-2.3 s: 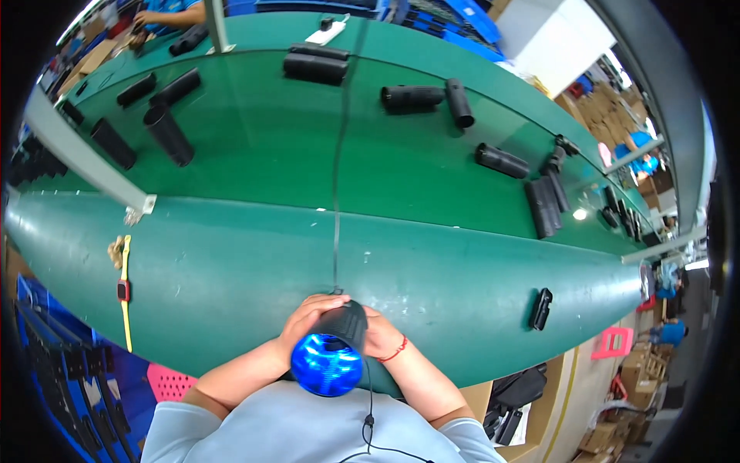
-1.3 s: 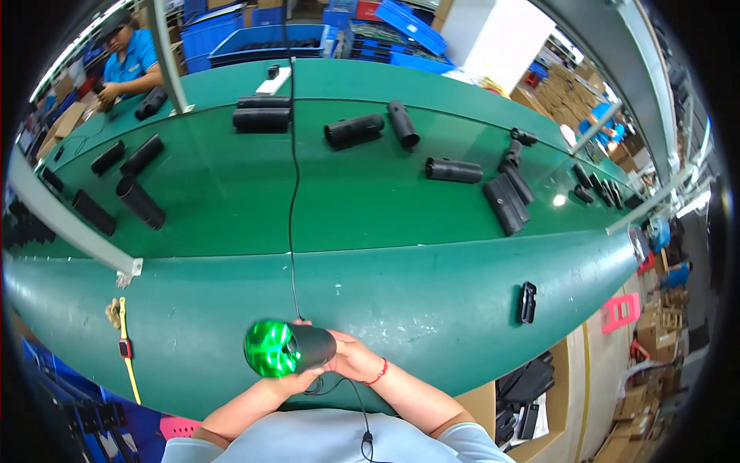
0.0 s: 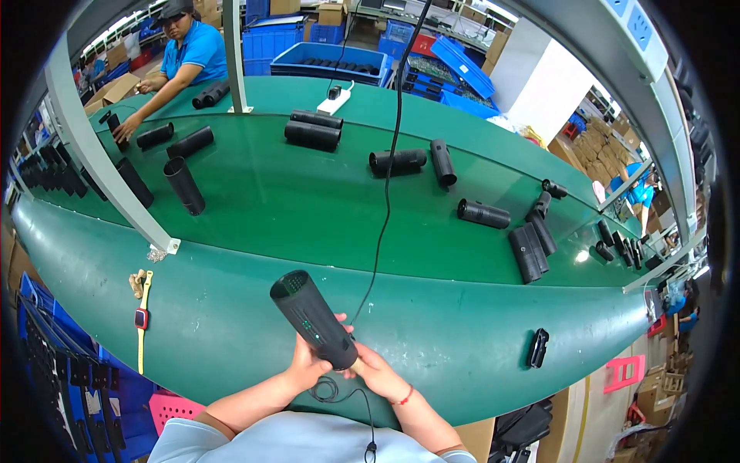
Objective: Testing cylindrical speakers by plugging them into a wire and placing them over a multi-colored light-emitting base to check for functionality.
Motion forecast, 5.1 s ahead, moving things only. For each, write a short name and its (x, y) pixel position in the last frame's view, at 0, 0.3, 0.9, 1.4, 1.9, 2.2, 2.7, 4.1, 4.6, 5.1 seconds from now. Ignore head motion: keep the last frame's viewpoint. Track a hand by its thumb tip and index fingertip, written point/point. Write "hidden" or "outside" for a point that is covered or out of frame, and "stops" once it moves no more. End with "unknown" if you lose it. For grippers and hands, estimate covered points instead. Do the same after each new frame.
black cylindrical speaker: (313, 319) (323, 325) (288, 334) (240, 242) (220, 195) stops
black cylindrical speaker: (483, 214) (483, 214) (483, 214) (483, 214) (483, 214) (483, 214) (449, 209) (351, 337) (364, 393) (355, 389)
black cable with plug: (373, 278) (423, 307) (474, 322) (431, 273) (366, 279) (363, 300) (374, 299) (395, 308) (447, 287) (444, 284)
left hand: (336, 368)/(327, 312) (303, 352)/(339, 314) (302, 356)/(304, 313) (252, 253)/(246, 229) (290, 209)/(258, 187) (439, 228)/(449, 198) (424, 223)/(423, 223) (352, 378)/(344, 339) (355, 383)/(343, 350) (354, 389)/(344, 353)
right hand: (347, 362)/(336, 356) (383, 350)/(373, 344) (403, 369)/(403, 358) (425, 343)/(428, 336) (407, 339)/(409, 330) (399, 347)/(401, 338) (404, 345)/(407, 337) (364, 397)/(368, 387) (399, 356)/(399, 349) (397, 360)/(396, 353)

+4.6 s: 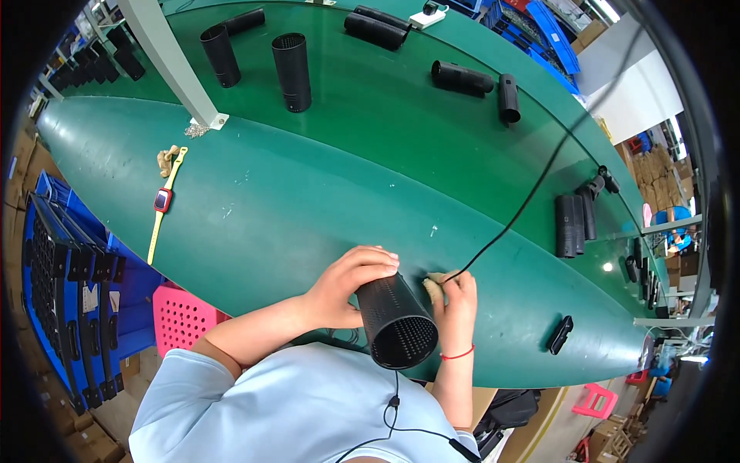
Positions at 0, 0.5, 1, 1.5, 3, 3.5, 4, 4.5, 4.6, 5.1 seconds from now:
black cylindrical speaker: (395, 317) (386, 311) (340, 255) (354, 297) (409, 344) (412, 348) (405, 358) (408, 352) (405, 360) (438, 330)
black cable with plug: (505, 229) (502, 226) (503, 295) (518, 324) (497, 271) (501, 268) (500, 268) (496, 263) (500, 267) (440, 223)
left hand: (386, 304)/(389, 261) (382, 310)/(388, 266) (374, 305)/(369, 241) (388, 316)/(392, 264) (402, 334)/(412, 299) (405, 335)/(414, 301) (403, 342)/(408, 309) (400, 342)/(409, 305) (401, 343)/(411, 308) (401, 323)/(425, 286)
right hand: (434, 286)/(437, 279) (431, 290)/(431, 282) (403, 308)/(405, 295) (409, 313)/(410, 301) (386, 311)/(384, 301) (409, 304)/(408, 289) (400, 311)/(394, 299) (399, 314)/(390, 298) (400, 317)/(391, 301) (411, 301)/(399, 291)

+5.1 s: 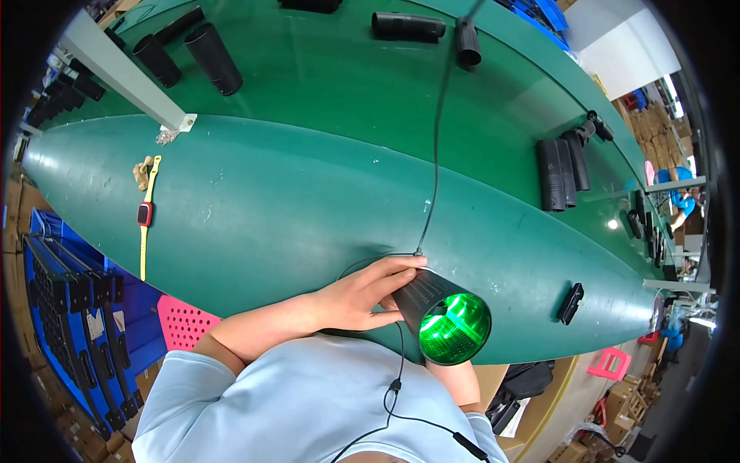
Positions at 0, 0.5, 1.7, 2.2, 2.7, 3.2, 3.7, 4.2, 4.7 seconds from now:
black cylindrical speaker: (442, 315) (410, 333) (347, 246) (354, 246) (295, 56) (289, 50) stops
black cylindrical speaker: (550, 175) (550, 175) (550, 175) (550, 175) (550, 175) (550, 175) (550, 175) (545, 162) (500, 153)
black cable with plug: (434, 197) (448, 202) (468, 225) (382, 184) (486, 178) (422, 178) (436, 174) (436, 181) (467, 202)
left hand: (401, 310)/(421, 272) (398, 316)/(415, 286) (348, 264)/(365, 217) (350, 266)/(361, 209) (312, 66)/(289, 50) (439, 112)/(430, 67) (526, 192)/(544, 175) (534, 201)/(544, 179) (478, 154)/(478, 146)
right hand: (412, 283)/(398, 274) (409, 289)/(394, 275) (410, 295)/(405, 283) (392, 305)/(384, 299) (467, 248)/(464, 241) (439, 262)/(439, 250) (448, 259)/(450, 249) (449, 263)/(450, 252) (464, 265)/(466, 255)

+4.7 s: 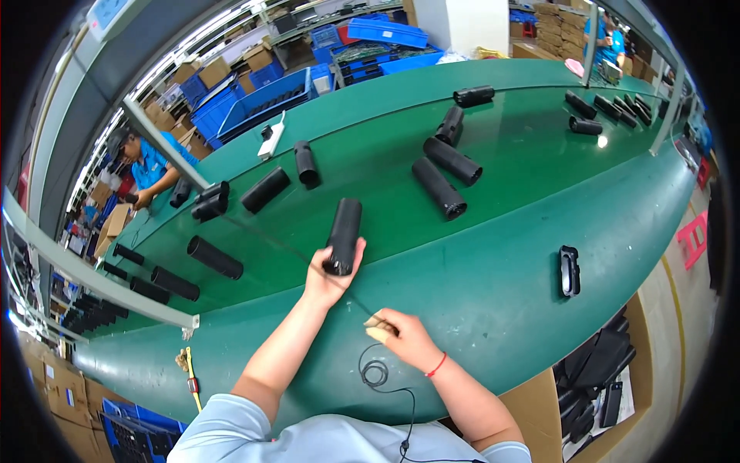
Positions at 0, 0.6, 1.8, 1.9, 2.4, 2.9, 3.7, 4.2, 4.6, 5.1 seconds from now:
black cylindrical speaker: (343, 236) (281, 326) (288, 344) (287, 343) (277, 343) (278, 348) (278, 357) (296, 329) (309, 326) (356, 401)
black cable with plug: (341, 289) (326, 285) (319, 284) (327, 283) (356, 265) (399, 327) (373, 298) (301, 253) (304, 229) (321, 293)
left hand: (332, 250)/(348, 237) (283, 343)/(304, 323) (298, 365)/(315, 333) (299, 363)/(315, 331) (287, 359)/(302, 328) (290, 366)/(302, 329) (294, 380)/(301, 334) (308, 366)/(294, 320) (345, 377)/(300, 326) (352, 385)/(317, 370)
right hand: (376, 334)/(372, 325) (339, 363)/(335, 354) (340, 386)/(337, 375) (344, 380)/(341, 371) (362, 360)/(359, 354) (344, 381)/(338, 372) (356, 362)/(353, 352) (341, 366)/(336, 359) (351, 365)/(344, 356) (357, 371)/(345, 362)

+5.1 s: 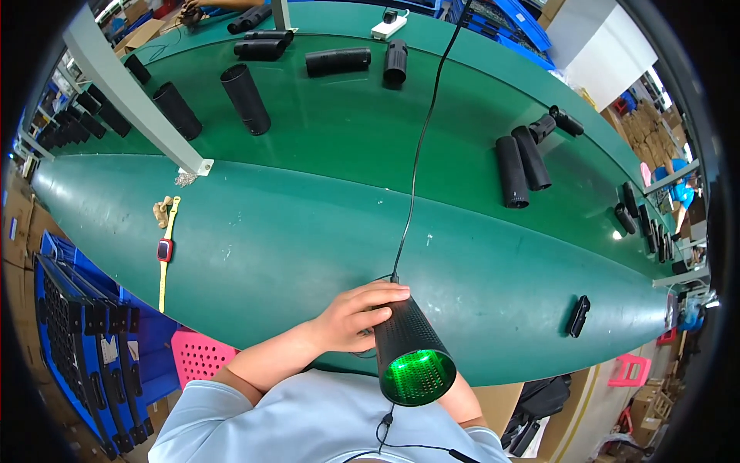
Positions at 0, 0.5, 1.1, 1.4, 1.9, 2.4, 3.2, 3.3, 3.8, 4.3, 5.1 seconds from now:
black cylindrical speaker: (410, 347) (410, 347) (411, 348) (414, 352) (412, 360) (411, 360) (405, 366) (402, 368) (413, 357) (411, 366) (415, 350)
black cable with plug: (410, 214) (414, 217) (419, 216) (418, 220) (420, 222) (419, 221) (424, 226) (424, 227) (423, 225) (425, 229) (426, 220)
left hand: (393, 325)/(399, 304) (395, 328)/(400, 312) (389, 331)/(402, 302) (393, 332)/(405, 305) (398, 335)/(405, 318) unknown
right hand: (399, 310)/(387, 294) (409, 310)/(393, 299) (404, 316)/(389, 304) (396, 314)/(382, 303) (406, 317)/(394, 306) (404, 316)/(390, 308) (410, 320)/(391, 305) (411, 322)/(391, 305) (408, 324)/(395, 304) (407, 318)/(393, 307) (411, 320)/(397, 311)

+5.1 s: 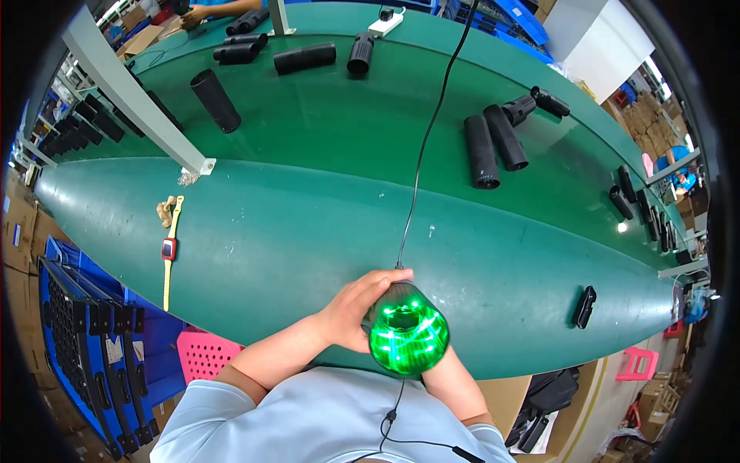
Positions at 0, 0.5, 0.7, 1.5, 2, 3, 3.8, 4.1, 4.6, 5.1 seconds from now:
black cylindrical speaker: (407, 326) (363, 249) (371, 253) (366, 272) (365, 263) (279, 101) stops
black cylindrical speaker: (481, 152) (481, 152) (481, 152) (481, 152) (481, 152) (481, 152) (461, 156) (406, 226) (413, 250) (403, 245)
black cable with plug: (414, 203) (436, 222) (432, 217) (498, 224) (447, 247) (424, 194) (443, 221) (450, 226) (451, 247) (475, 243)
left hand: (394, 325)/(401, 277) (357, 277)/(360, 239) (361, 272)/(370, 238) (361, 289)/(388, 250) (358, 275)/(380, 247) (297, 108)/(264, 105) (431, 162)/(440, 156) (374, 236)/(392, 223) (411, 290)/(407, 237) (409, 277)/(403, 236)
right hand: (405, 301)/(391, 292) (437, 276)/(425, 273) (424, 264)/(414, 266) (485, 263)/(478, 266) (394, 309)/(396, 303) (414, 280)/(413, 273) (423, 286)/(423, 277) (423, 298)/(423, 287) (420, 324)/(424, 310) (432, 307)/(435, 298)

